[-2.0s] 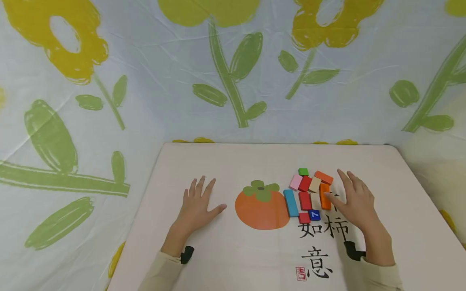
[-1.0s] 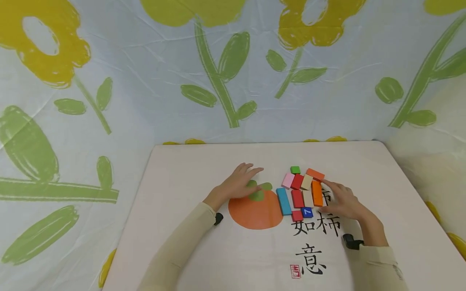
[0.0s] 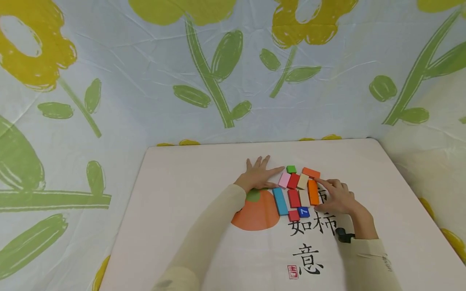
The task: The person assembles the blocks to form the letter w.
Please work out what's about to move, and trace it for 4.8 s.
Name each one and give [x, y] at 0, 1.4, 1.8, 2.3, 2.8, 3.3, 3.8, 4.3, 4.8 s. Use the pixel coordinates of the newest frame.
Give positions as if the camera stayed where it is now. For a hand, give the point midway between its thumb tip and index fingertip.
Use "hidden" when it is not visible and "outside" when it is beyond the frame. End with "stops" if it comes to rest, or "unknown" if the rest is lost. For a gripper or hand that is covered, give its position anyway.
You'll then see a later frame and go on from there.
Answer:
pink block: [284, 179] [258, 175] [227, 174] [205, 177] [183, 180] stops
long bright orange block: [313, 192] [310, 188] [285, 182] [254, 180] [235, 183] [221, 187] [206, 190] [195, 195] [193, 198]
left hand: [283, 178] [259, 176] [227, 175] unknown
right hand: [318, 194] [313, 190] [289, 184] [259, 181] [238, 184] [224, 189] [209, 191] [197, 194] [195, 198]

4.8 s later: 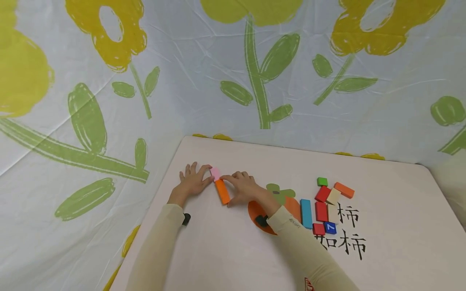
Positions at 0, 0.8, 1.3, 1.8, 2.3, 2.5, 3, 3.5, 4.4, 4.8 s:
right hand: [224, 192] [224, 193] [225, 192] [227, 190] [244, 187] [253, 188] [275, 187] [305, 179] [326, 182] [324, 183]

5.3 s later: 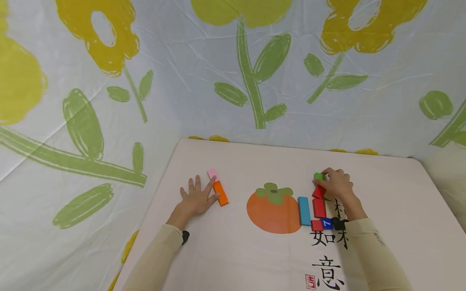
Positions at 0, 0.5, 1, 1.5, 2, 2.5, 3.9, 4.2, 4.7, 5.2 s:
small green block: [319, 176] [318, 176] [312, 173] [291, 176] [266, 185] [245, 194] [233, 206] stops
right hand: [322, 178] [323, 178] [315, 175] [294, 177] [268, 188] [246, 197] [235, 209] stops

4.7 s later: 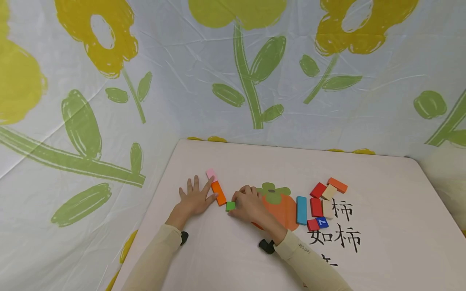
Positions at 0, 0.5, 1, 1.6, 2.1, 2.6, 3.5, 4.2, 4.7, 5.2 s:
right hand: [232, 210] [231, 210] [231, 210] [233, 208] [250, 203] [276, 199] [320, 187] stops

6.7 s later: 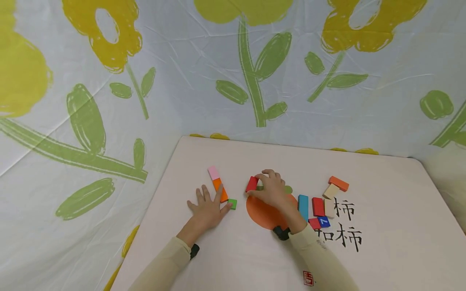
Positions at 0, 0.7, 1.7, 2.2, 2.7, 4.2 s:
red rectangular block: [252, 184] [242, 192] stops
right hand: [253, 186] [243, 194] [244, 195] [244, 195] [244, 195] [258, 187]

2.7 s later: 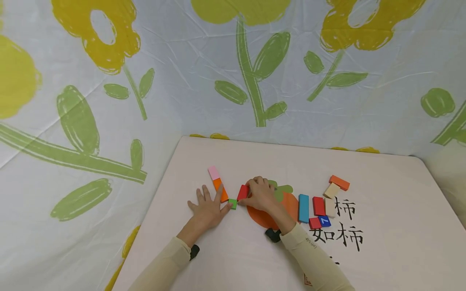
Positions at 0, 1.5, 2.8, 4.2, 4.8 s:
plain wooden block: [331, 191] [331, 191] [332, 191] [331, 189] [316, 180]
right hand: [244, 195] [258, 187] [338, 190] [336, 191] [320, 183]

